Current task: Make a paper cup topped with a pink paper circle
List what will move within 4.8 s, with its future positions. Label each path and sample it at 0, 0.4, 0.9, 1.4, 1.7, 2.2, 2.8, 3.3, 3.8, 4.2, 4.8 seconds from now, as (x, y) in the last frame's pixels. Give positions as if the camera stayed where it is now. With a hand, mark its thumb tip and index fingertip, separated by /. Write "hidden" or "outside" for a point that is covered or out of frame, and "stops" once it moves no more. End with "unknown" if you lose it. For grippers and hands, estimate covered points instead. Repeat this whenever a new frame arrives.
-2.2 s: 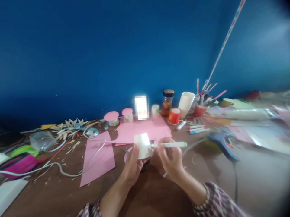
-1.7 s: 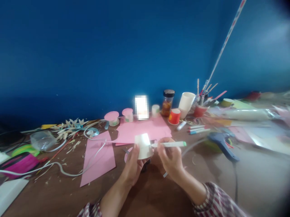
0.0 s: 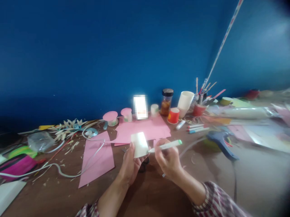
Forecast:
left hand: (133, 141)/(142, 140) (132, 141)/(143, 140) (130, 141)/(143, 141) (135, 141)/(142, 140) (139, 143)/(144, 140) stops

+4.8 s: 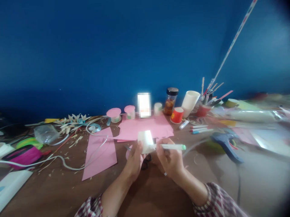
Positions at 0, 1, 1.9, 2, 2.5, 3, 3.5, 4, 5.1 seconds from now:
white paper cup: (146, 142) (146, 141) (142, 142) (142, 141) (143, 142) (144, 141) (142, 143) (143, 142) (140, 141)
white marker with green end: (169, 146) (168, 148) (171, 151) (170, 151) (167, 152) (172, 154) (169, 148) (171, 144) (172, 143)
left hand: (141, 140)/(147, 139) (140, 140)/(146, 138) (134, 138)/(143, 138) (134, 137)/(143, 137) (135, 137)/(144, 137) (135, 136)/(144, 137) (133, 137)/(144, 140) (134, 137)/(143, 140) (134, 136)/(140, 135)
right hand: (159, 145)/(157, 147) (158, 147)/(157, 151) (160, 148)/(158, 147) (159, 148)/(157, 148) (156, 149)/(155, 150) (162, 145)/(157, 145) (161, 142)/(161, 136) (160, 140)/(163, 133) (165, 139)/(161, 135)

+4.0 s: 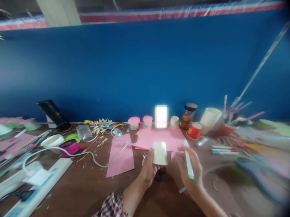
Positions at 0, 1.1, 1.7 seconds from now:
left hand: (153, 147)/(160, 151) (153, 146)/(157, 146) (155, 147)/(159, 145)

